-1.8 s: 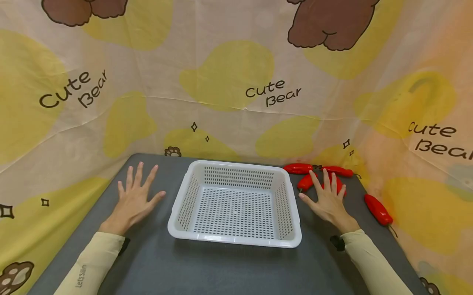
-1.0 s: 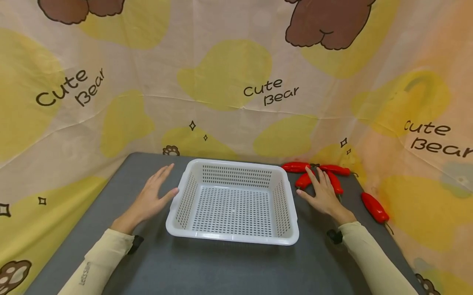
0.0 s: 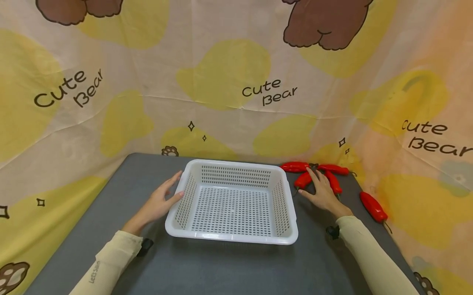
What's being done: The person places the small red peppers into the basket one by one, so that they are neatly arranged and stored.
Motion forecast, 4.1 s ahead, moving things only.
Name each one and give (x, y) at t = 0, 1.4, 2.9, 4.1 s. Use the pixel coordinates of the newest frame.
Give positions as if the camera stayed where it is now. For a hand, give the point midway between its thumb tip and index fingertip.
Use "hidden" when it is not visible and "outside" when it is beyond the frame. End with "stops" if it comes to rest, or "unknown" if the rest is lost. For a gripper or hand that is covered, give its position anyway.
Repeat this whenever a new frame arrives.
small red pepper: (304, 180) (303, 181) (304, 180) (309, 169)
right hand: (301, 180) (301, 182) (302, 180) (310, 161)

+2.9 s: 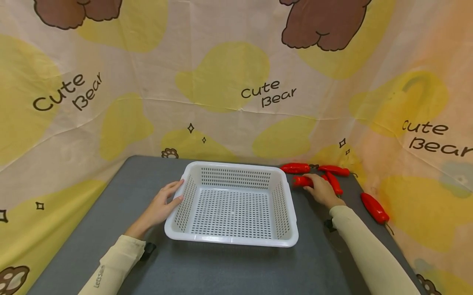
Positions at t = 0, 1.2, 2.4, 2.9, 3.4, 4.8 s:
small red pepper: (304, 181) (309, 170) (294, 164) (287, 162) (279, 160) (240, 161)
right hand: (302, 182) (310, 162) (291, 158) (285, 155) (278, 152) (238, 154)

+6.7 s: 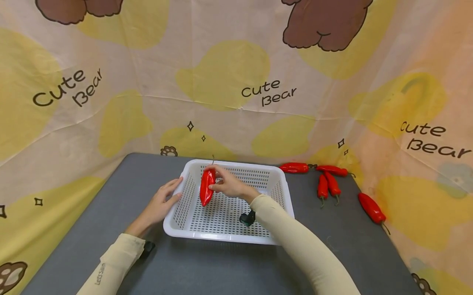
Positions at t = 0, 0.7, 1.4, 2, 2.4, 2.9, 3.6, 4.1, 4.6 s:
small red pepper: (207, 187) (201, 195) (199, 206) (197, 210) stops
right hand: (203, 180) (198, 188) (195, 200) (194, 204) (198, 201) (203, 193) (219, 182) (231, 176) (243, 166)

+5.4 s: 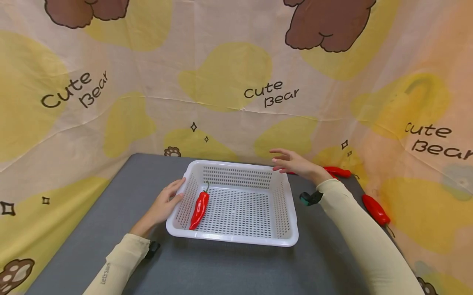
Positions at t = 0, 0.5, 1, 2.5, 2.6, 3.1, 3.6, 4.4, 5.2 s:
right hand: (269, 157) (278, 156) (285, 157) (298, 166) (298, 166) (294, 166) (292, 169) (284, 169) (286, 172)

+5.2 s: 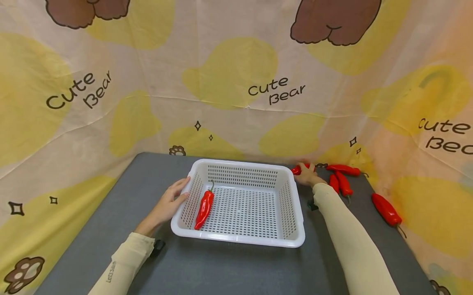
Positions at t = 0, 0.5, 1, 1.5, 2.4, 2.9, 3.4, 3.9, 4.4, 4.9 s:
small red pepper: (301, 168) (304, 174) (307, 182) (310, 184) (312, 183) (315, 180) (315, 176) (312, 169) (306, 164) (293, 162)
right hand: (292, 171) (298, 176) (302, 179) (304, 180) (307, 177) (310, 174) (312, 171) (309, 164) (303, 158) (290, 155)

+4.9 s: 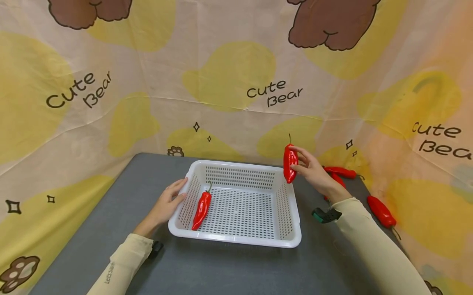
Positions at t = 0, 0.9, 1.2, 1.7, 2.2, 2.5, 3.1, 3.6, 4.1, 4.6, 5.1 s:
small red pepper: (290, 163) (267, 161) (260, 163) (252, 167) (244, 172) (240, 176) (233, 181) (231, 186) (227, 191) (225, 195) (222, 201)
right hand: (287, 156) (265, 153) (257, 155) (248, 158) (241, 164) (237, 168) (229, 174) (227, 179) (223, 184) (220, 188) (217, 195)

